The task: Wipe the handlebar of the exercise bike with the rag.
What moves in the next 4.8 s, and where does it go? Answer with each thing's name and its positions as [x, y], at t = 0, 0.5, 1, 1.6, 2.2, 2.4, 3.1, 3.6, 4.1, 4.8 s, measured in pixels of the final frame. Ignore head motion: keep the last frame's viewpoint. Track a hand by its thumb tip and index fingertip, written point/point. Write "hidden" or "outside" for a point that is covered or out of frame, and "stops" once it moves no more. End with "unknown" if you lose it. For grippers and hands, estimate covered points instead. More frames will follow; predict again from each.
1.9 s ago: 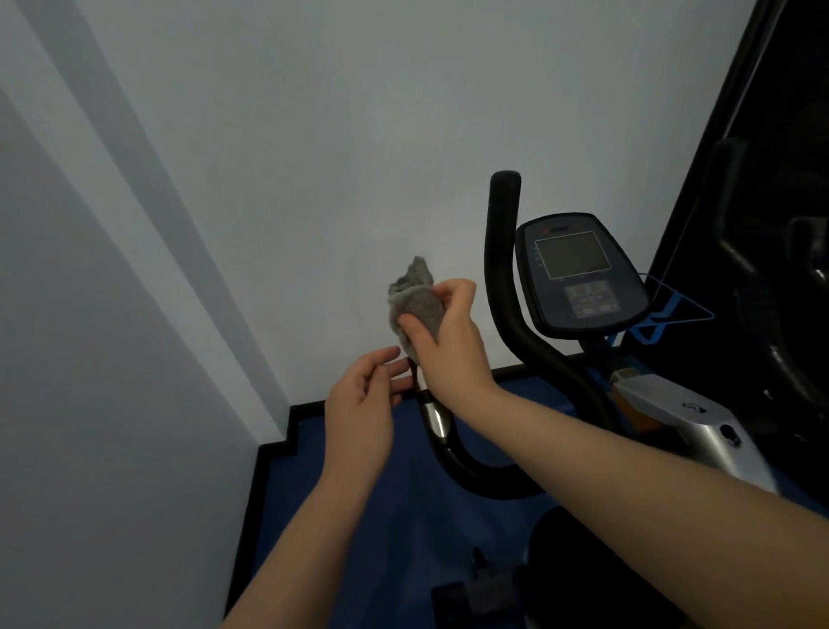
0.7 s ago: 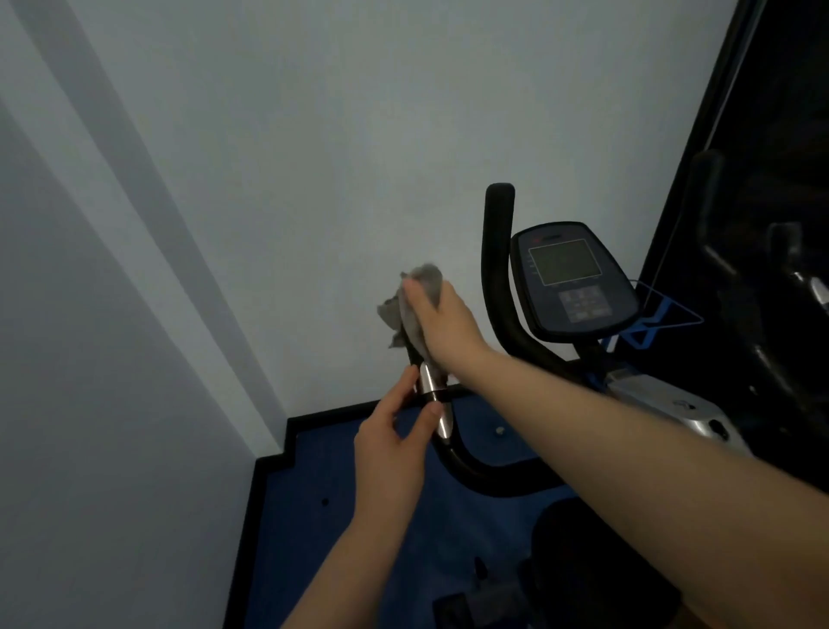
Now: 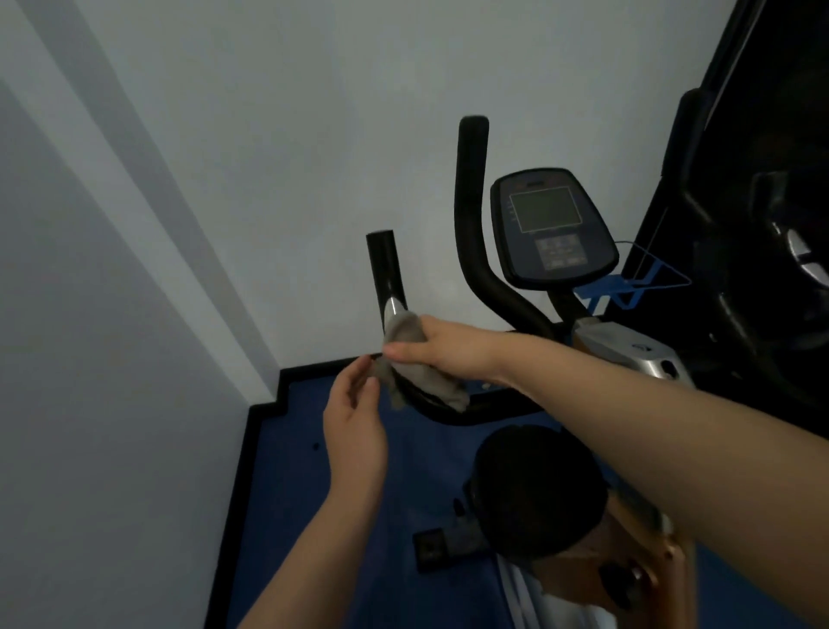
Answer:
gray rag: [417, 366] [440, 402] [563, 425] [580, 432] [541, 458] [524, 441] [515, 497] [503, 481] [594, 478] [665, 397]
left hand: [371, 377]/[371, 353] [421, 405]/[429, 377] [477, 431]/[519, 429] [477, 432]/[521, 438] [478, 432]/[509, 442] [475, 433]/[510, 445] [472, 430]/[521, 458] [469, 423]/[510, 470] [537, 399]/[537, 444] [533, 389]/[554, 402]
right hand: [383, 353]/[393, 366] [409, 413]/[427, 386] [548, 442]/[550, 423] [546, 432]/[583, 412] [528, 451]/[564, 434] [520, 450]/[533, 427] [513, 498]/[516, 469] [510, 475]/[499, 447] [597, 478]/[586, 458] [673, 390]/[682, 373]

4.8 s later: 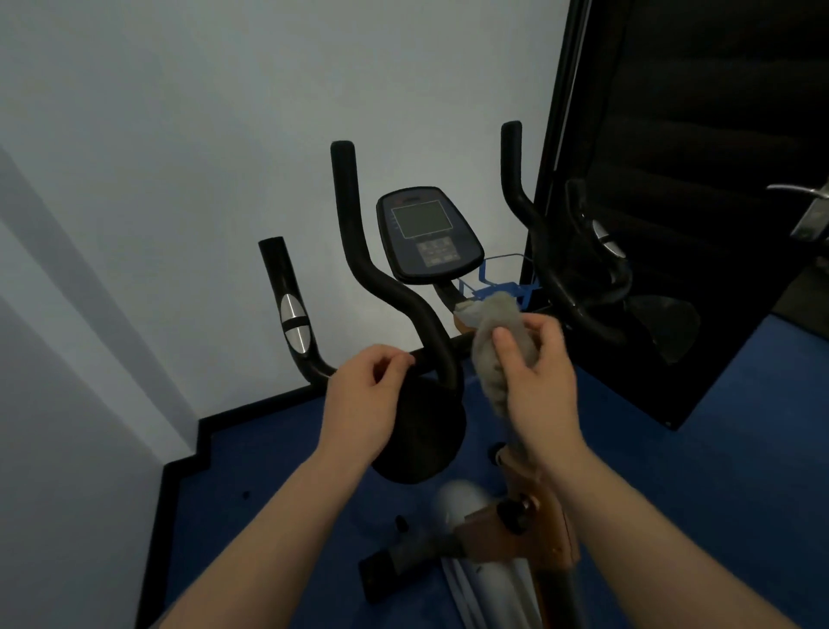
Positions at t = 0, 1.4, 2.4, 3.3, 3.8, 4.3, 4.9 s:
gray rag: [496, 340] [436, 342] [336, 365] [285, 311] [278, 289] [279, 297] [284, 299]
left hand: [404, 353]/[421, 360] [352, 336]/[363, 329] [360, 389]/[385, 396] [312, 350]/[296, 329] [319, 364]/[300, 337] stops
right hand: [498, 332]/[505, 320] [429, 346]/[433, 324] [334, 384]/[319, 360] [269, 307]/[282, 289] [263, 283]/[278, 271] [265, 282]/[285, 273] [268, 287]/[290, 277]

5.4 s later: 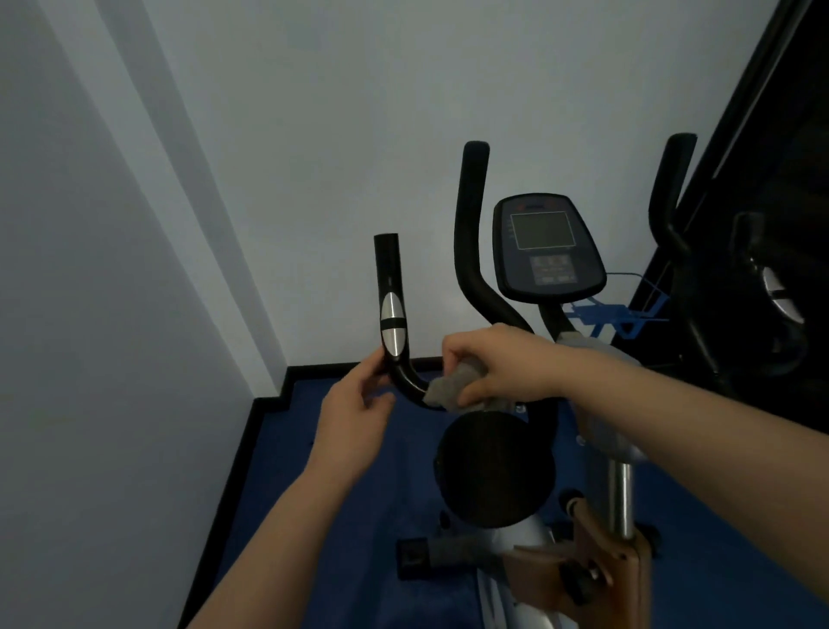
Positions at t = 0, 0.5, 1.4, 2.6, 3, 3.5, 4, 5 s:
gray rag: [455, 386] [450, 383] [538, 342] [487, 278] [483, 269] [505, 294] [519, 318] [538, 356]
left hand: [388, 397]/[390, 340] [373, 384]/[400, 335] [498, 357]/[474, 376] [462, 296]/[430, 308] [458, 297]/[431, 313] [462, 294]/[441, 319] [483, 350]/[469, 378] [481, 347]/[465, 376]
right hand: [456, 404]/[448, 377] [441, 397]/[451, 370] [528, 331]/[547, 312] [475, 270]/[494, 264] [468, 256]/[493, 254] [488, 287]/[507, 278] [509, 311]/[522, 302] [537, 355]/[538, 329]

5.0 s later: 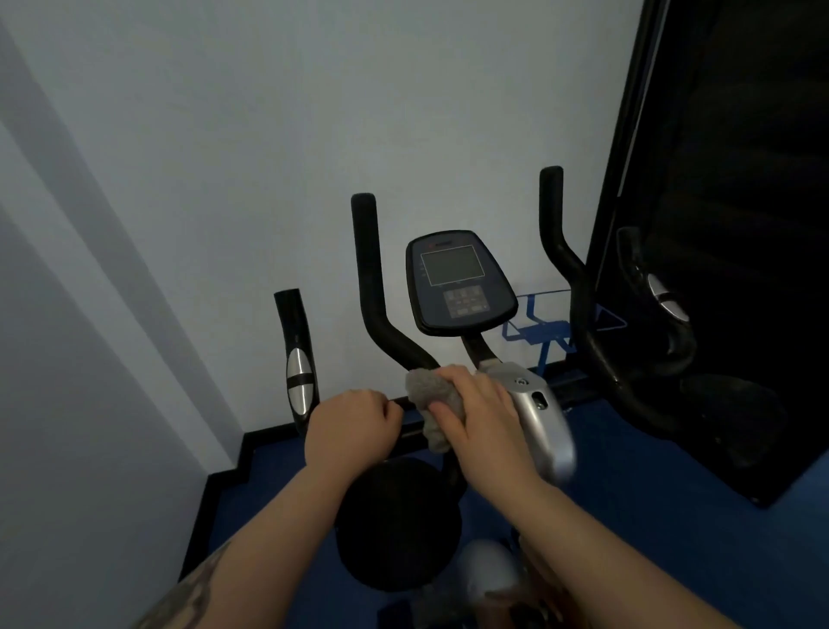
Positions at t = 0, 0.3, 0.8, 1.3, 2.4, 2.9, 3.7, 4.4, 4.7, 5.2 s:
gray rag: [434, 399] [420, 371] [404, 359] [372, 313] [372, 227] [380, 239] [377, 242] [370, 247] [370, 244] [375, 315]
left hand: [389, 396]/[374, 429] [389, 398]/[374, 432] [351, 325]/[333, 357] [360, 352]/[334, 374] [328, 261]/[311, 290] [337, 267]/[320, 293] [338, 273]/[321, 297] [338, 272]/[322, 295] [337, 273]/[321, 296] [327, 272]/[332, 305]
right hand: [433, 399]/[432, 373] [413, 367]/[416, 337] [406, 344]/[388, 316] [364, 296]/[385, 287] [366, 220]/[365, 203] [373, 214]/[369, 207] [376, 223]/[387, 193] [363, 230]/[370, 228] [366, 222]/[366, 235] [354, 307]/[369, 325]

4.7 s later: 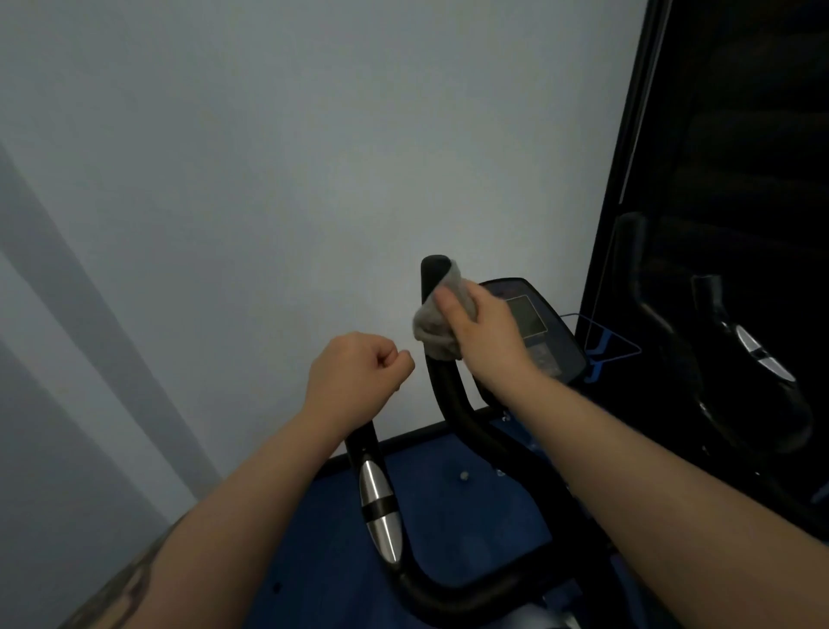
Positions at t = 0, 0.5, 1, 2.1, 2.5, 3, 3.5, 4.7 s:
gray rag: [442, 315] [458, 405] [505, 443] [571, 518] outside outside outside [565, 520]
left hand: [402, 352]/[387, 384] [406, 361]/[417, 406] [449, 478]/[450, 504] [544, 592]/[577, 604] [484, 601]/[517, 599] outside/[536, 606] outside/[545, 622] [461, 500]/[451, 527]
right hand: [438, 290]/[434, 303] [435, 399]/[447, 415] [498, 454]/[491, 449] [576, 540]/[580, 531] outside/[614, 625] outside outside [558, 524]/[550, 486]

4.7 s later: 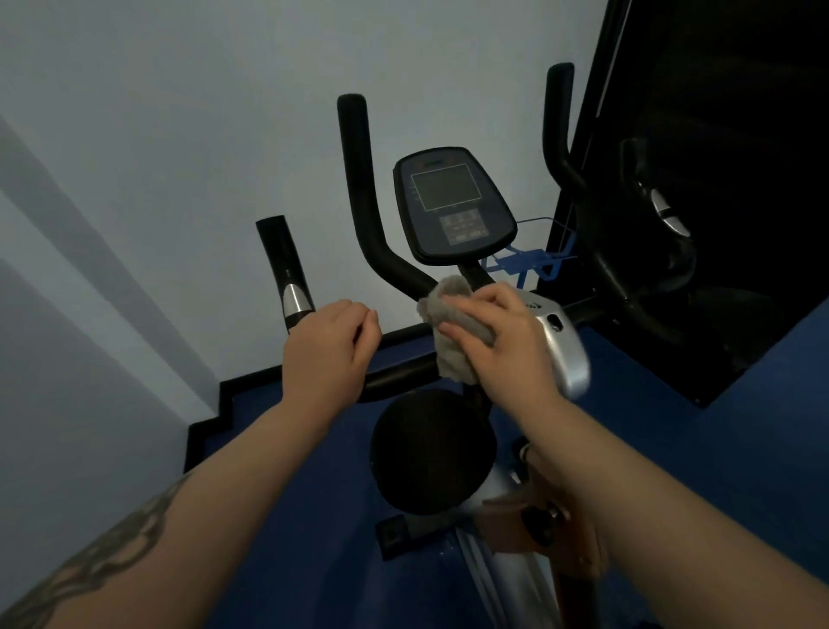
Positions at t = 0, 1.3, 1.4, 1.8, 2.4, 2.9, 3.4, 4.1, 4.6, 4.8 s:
gray rag: [452, 324] [385, 380] [381, 390] [366, 396] [343, 388] [301, 320] [287, 289] [372, 390] [368, 395] [382, 365]
left hand: [367, 310]/[364, 337] [315, 305]/[340, 299] [311, 305]/[341, 298] [295, 296]/[324, 286] [280, 295]/[269, 257] [271, 288]/[279, 262] [235, 279]/[265, 269] [288, 327]/[278, 297] [303, 337]/[275, 303] [338, 317]/[319, 274]
right hand: [446, 327]/[443, 299] [380, 394]/[394, 378] [380, 394]/[378, 387] [341, 401]/[362, 380] [315, 380]/[342, 382] [290, 268]/[304, 289] [276, 257]/[285, 258] [356, 394]/[371, 382] [346, 394]/[365, 381] [342, 347]/[356, 352]

